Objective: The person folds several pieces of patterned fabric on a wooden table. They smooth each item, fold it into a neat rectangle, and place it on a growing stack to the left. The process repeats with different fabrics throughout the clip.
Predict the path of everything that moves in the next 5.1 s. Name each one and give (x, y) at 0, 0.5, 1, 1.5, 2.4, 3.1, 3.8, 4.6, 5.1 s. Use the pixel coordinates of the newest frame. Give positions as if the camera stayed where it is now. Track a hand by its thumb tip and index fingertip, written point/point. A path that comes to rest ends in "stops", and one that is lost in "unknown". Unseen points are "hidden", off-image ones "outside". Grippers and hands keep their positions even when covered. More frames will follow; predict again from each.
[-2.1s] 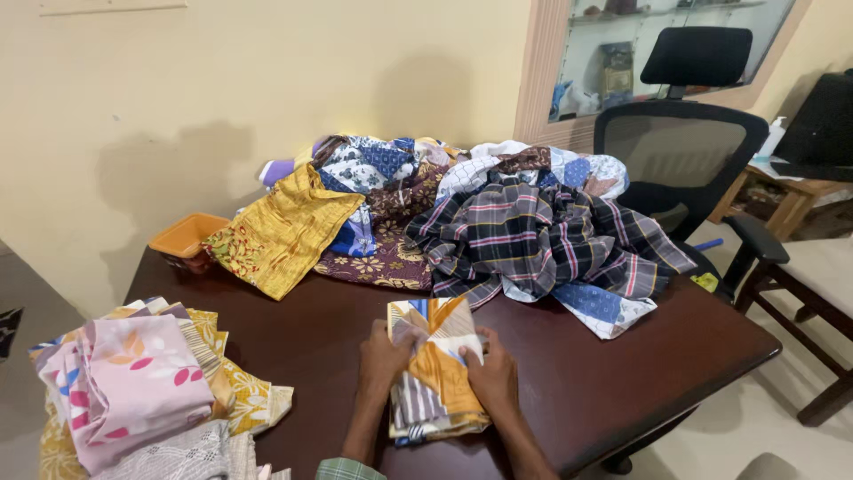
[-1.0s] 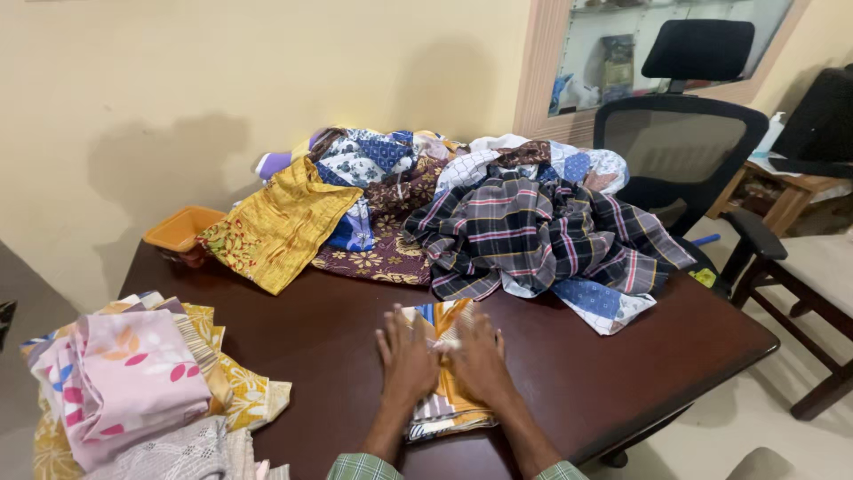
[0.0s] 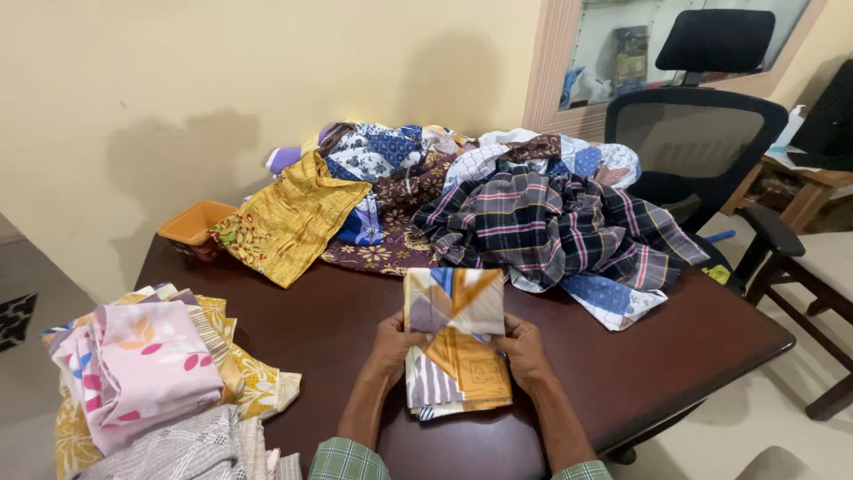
orange, blue and white geometric cloth: (456, 340) (459, 361) (457, 362) (461, 355) (461, 353) (468, 352) (466, 358) (414, 313) (181, 395)
left hand: (431, 338)/(431, 318) (427, 342)/(432, 334) (427, 341)/(432, 335) (413, 333)/(428, 333) (455, 344)/(457, 338) (465, 362)/(467, 323) (462, 384)/(435, 313) (351, 307)/(387, 303) (334, 318)/(362, 315)
right hand: (484, 339)/(479, 320) (493, 332)/(496, 311) (499, 322)/(496, 328) (504, 323)/(514, 309) (478, 343)/(484, 344) (478, 330)/(486, 296) (473, 351)/(487, 345) (459, 318)/(444, 318) (265, 359)/(272, 360)

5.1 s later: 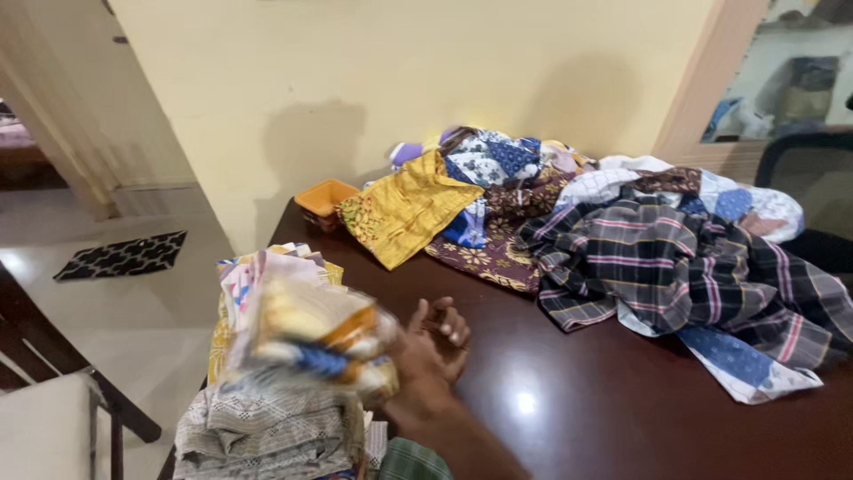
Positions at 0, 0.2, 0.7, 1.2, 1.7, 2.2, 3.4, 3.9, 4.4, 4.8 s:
orange, blue and white geometric cloth: (317, 340) (259, 414) (311, 371) stops
white and light blue patchwork cloth: (746, 364) (746, 364) (746, 364) (746, 364) (730, 344) (667, 347) (698, 336) (690, 347) stops
left hand: (438, 304)/(465, 306) (441, 304)/(466, 307) (483, 310)/(501, 310) (569, 348)/(567, 334) (573, 351)/(570, 338) (583, 348)/(579, 336) (546, 329)/(548, 315) (439, 286)/(417, 274) (420, 272)/(394, 268) (434, 288)/(428, 286)
right hand: (385, 326)/(385, 329) (312, 379)/(338, 355) (524, 320)/(519, 319) (634, 351)/(666, 338) (683, 348)/(688, 351) (619, 352)/(621, 351) (635, 311)/(668, 306) (570, 323)/(578, 321) (526, 346)/(531, 349) (524, 345)/(526, 346)

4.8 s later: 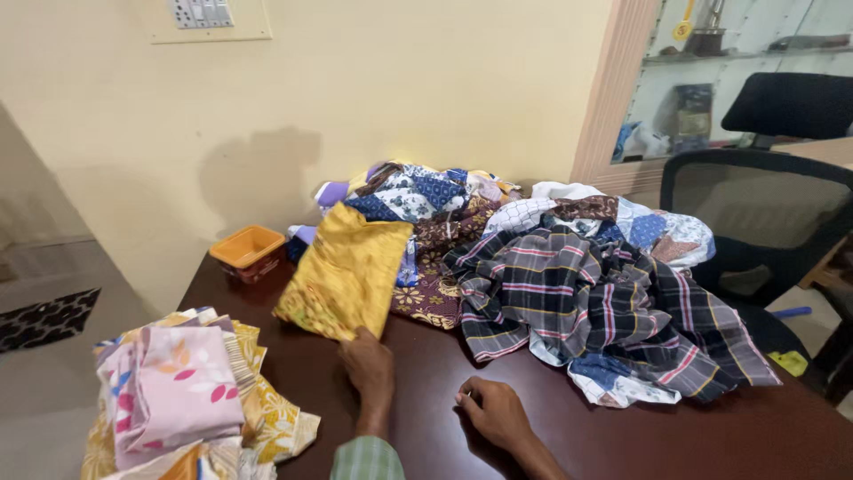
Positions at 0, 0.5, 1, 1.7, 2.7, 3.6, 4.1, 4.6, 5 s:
yellow cloth with red flowers: (344, 273) (434, 397) (494, 415) (479, 418) (530, 318) (505, 380) (497, 399) (489, 393) (487, 402)
left hand: (372, 340)/(365, 338) (464, 469)/(473, 467) (491, 404)/(489, 408) (455, 345)/(465, 350) (312, 338)/(319, 301) (307, 347)/(321, 348) (462, 377)/(459, 388) (432, 366)/(429, 362) (446, 357)/(452, 343)
right hand: (461, 396)/(464, 396) (478, 381)/(485, 376) (566, 345)/(531, 336) (553, 334)/(538, 331) (787, 344)/(758, 285) (688, 390)/(695, 387) (546, 371)/(561, 380) (536, 379)/(550, 371) (517, 368)/(525, 338)

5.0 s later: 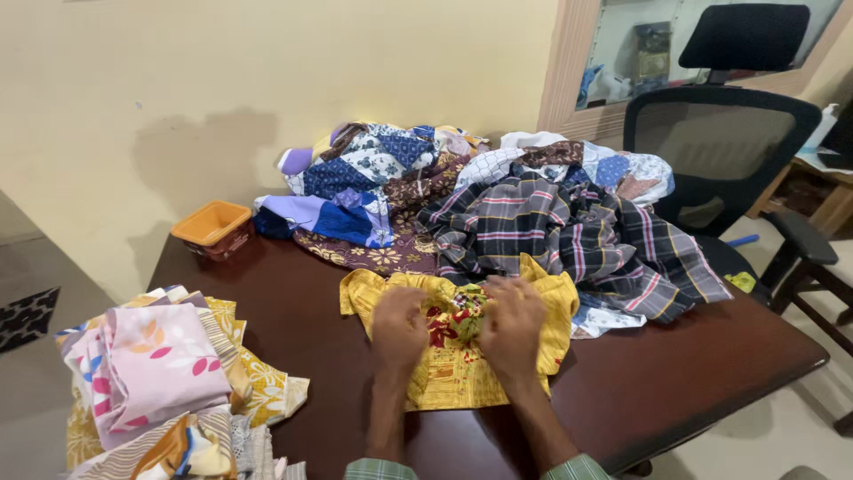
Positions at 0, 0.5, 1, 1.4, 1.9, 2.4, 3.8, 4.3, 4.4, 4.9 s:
yellow cloth with red flowers: (457, 340) (466, 367) (469, 369) (471, 354) (471, 334) (468, 331) (484, 340) stops
left hand: (416, 305)/(421, 292) (416, 339)/(389, 355) (407, 324)/(400, 307) (358, 291)/(354, 291) (387, 308)/(383, 296) (371, 344)/(372, 317) (328, 313)/(321, 308) (336, 306)/(330, 298) (382, 297)/(380, 297) (410, 326)/(414, 320)
right hand: (486, 309)/(490, 279) (525, 318)/(523, 316) (525, 296)/(536, 283) (608, 259)/(602, 263) (554, 278)/(563, 273) (587, 332)/(587, 323) (633, 290)/(645, 295) (626, 295)/(644, 291) (627, 293)/(645, 291) (634, 294)/(643, 274)

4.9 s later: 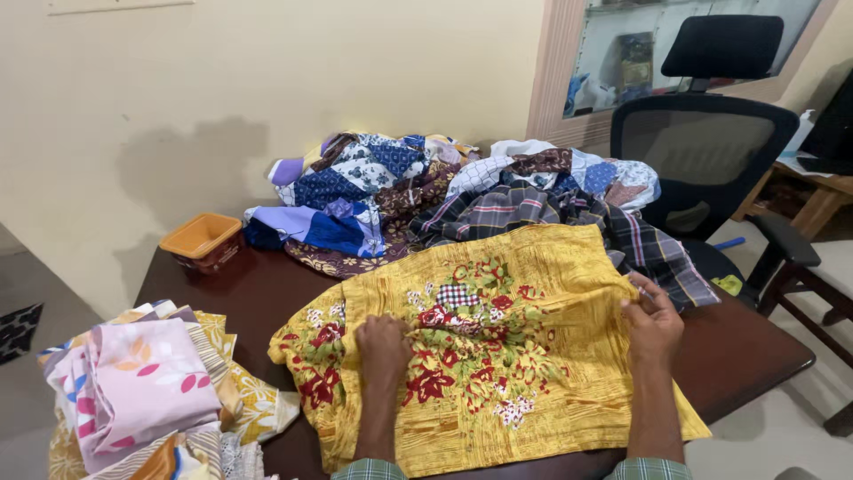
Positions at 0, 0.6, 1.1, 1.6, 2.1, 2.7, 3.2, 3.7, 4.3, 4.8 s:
yellow cloth with red flowers: (480, 349) (457, 333) (445, 317) (439, 329) (441, 365) (431, 350) (432, 352) (425, 350) (428, 349) (417, 339)
left hand: (404, 336)/(408, 330) (339, 310)/(332, 304) (307, 300)/(298, 297) (301, 270)/(292, 265) (449, 332)/(453, 326) (523, 453)/(516, 431) (509, 357)/(503, 363) (532, 384)/(527, 388) (534, 385)/(529, 382) (530, 378)/(532, 362)
right hand: (625, 300)/(634, 279) (608, 296)/(615, 275) (612, 275)/(618, 253) (626, 283)/(616, 285) (553, 323)/(564, 316) (557, 399)/(583, 415) (546, 429)/(572, 438) (550, 407)/(557, 402) (556, 395)/(547, 398) (573, 350)/(578, 358)

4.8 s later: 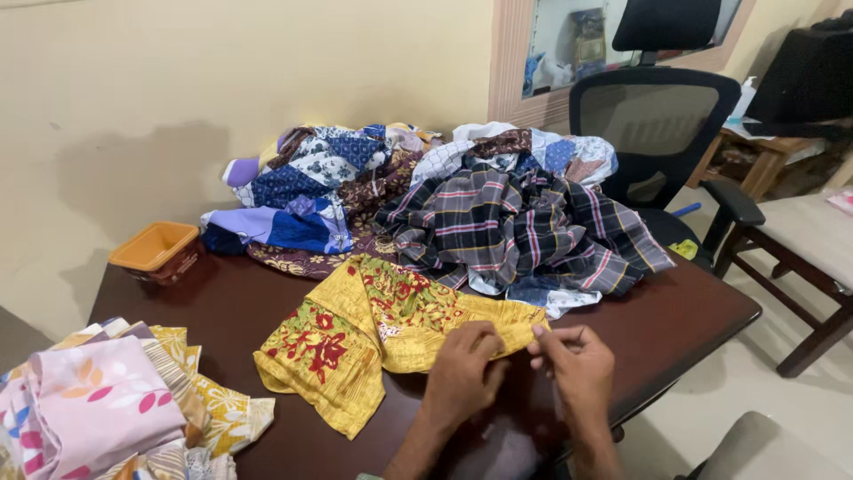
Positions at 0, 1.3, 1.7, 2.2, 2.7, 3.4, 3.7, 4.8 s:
yellow cloth with red flowers: (386, 333) (380, 329) (378, 326) (383, 321) (415, 301) (431, 319) (431, 321) (439, 307)
left hand: (500, 360)/(500, 345) (432, 328)/(430, 315) (423, 327)/(421, 318) (432, 317)/(396, 312) (337, 298)/(319, 293) (313, 337)/(288, 335) (315, 349)/(305, 350) (374, 307)/(366, 282)
right hand: (541, 329)/(547, 336) (551, 253)/(552, 246) (551, 244)/(552, 239) (549, 239)/(551, 233) (560, 245)/(561, 238) (625, 237)/(632, 234) (628, 240)/(634, 239) (588, 227)/(589, 227)

